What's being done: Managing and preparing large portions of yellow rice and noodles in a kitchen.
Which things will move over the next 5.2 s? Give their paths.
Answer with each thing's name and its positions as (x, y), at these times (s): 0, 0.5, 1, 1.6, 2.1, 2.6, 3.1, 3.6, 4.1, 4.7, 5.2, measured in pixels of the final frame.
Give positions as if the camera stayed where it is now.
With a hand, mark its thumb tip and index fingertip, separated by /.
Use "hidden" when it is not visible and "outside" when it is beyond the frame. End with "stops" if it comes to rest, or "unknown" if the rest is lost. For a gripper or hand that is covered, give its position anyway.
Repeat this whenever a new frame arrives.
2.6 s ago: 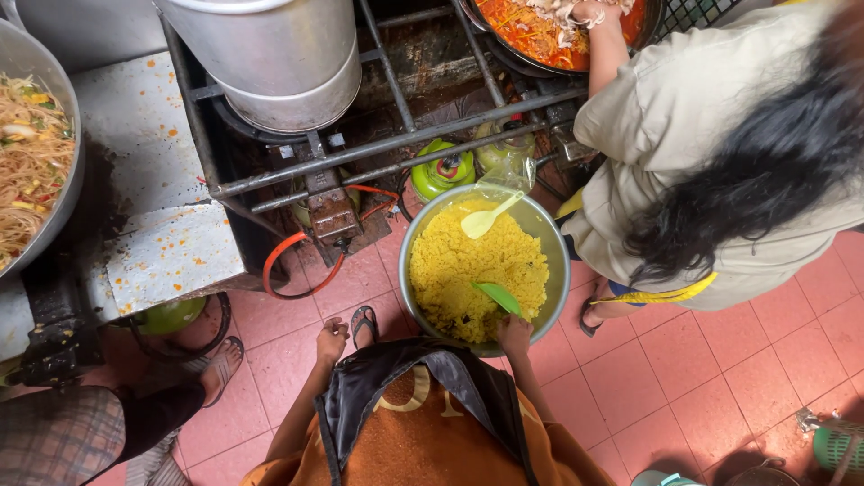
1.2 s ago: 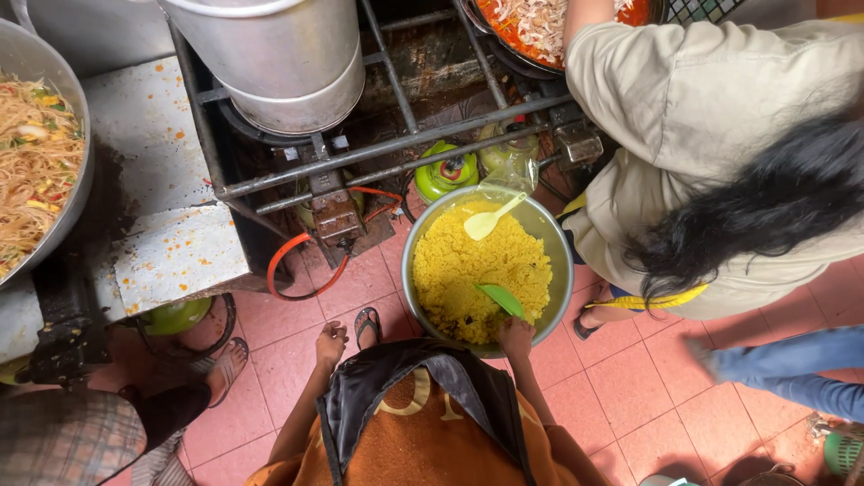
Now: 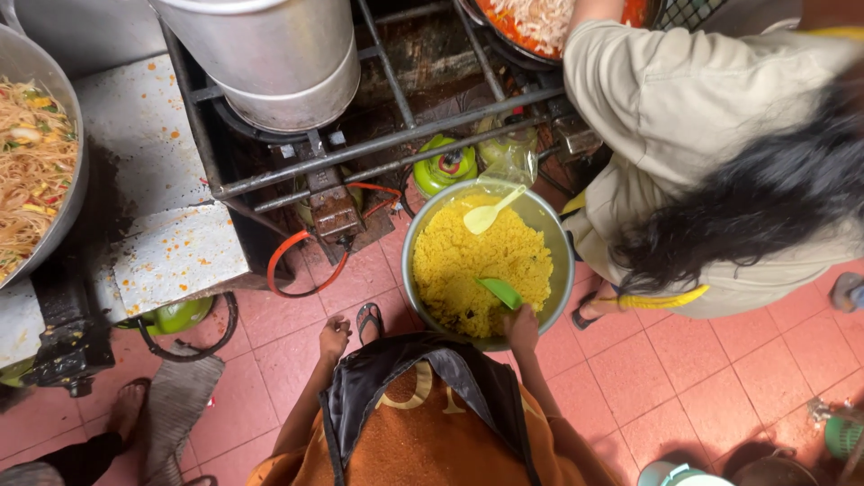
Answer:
green plastic bowl: (501, 292) (495, 292) (513, 286) (547, 265) (565, 269) (537, 262) (538, 292) (502, 278) (488, 279) (464, 286) (477, 292)
left hand: (349, 316)/(345, 313) (380, 284)/(375, 288) (405, 279)/(405, 288) (501, 292)/(503, 288) (512, 290)/(510, 286) (491, 289)/(489, 286) (468, 294)/(467, 295) (405, 276)/(398, 283) (402, 283)/(398, 289) (396, 290)/(395, 297) (393, 294)/(390, 300)
right hand: (505, 315)/(516, 310) (509, 298)/(511, 291) (537, 289)/(539, 284) (572, 286)/(566, 276) (621, 311)/(592, 287) (553, 298)/(554, 284) (565, 306)/(570, 302) (515, 280)/(522, 267) (498, 286)/(495, 271) (474, 303)/(470, 285) (485, 306)/(482, 306)

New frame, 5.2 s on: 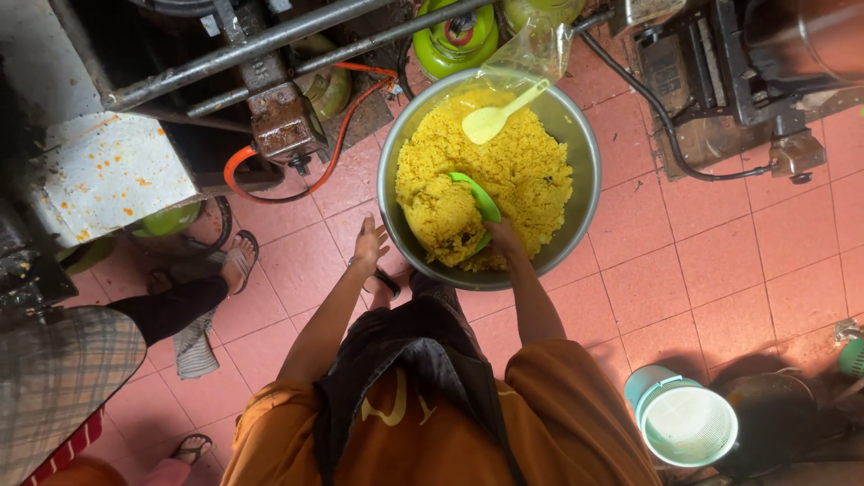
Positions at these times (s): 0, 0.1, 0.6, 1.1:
green plastic bowl: (477, 205) (489, 208) (522, 225) (508, 248)
left hand: (369, 214)/(371, 217) (367, 217)/(369, 219) (383, 201)/(400, 204) (365, 144)/(389, 159)
right hand: (484, 222)/(480, 222) (491, 226)/(488, 224) (508, 240)/(506, 228) (503, 253)/(502, 239)

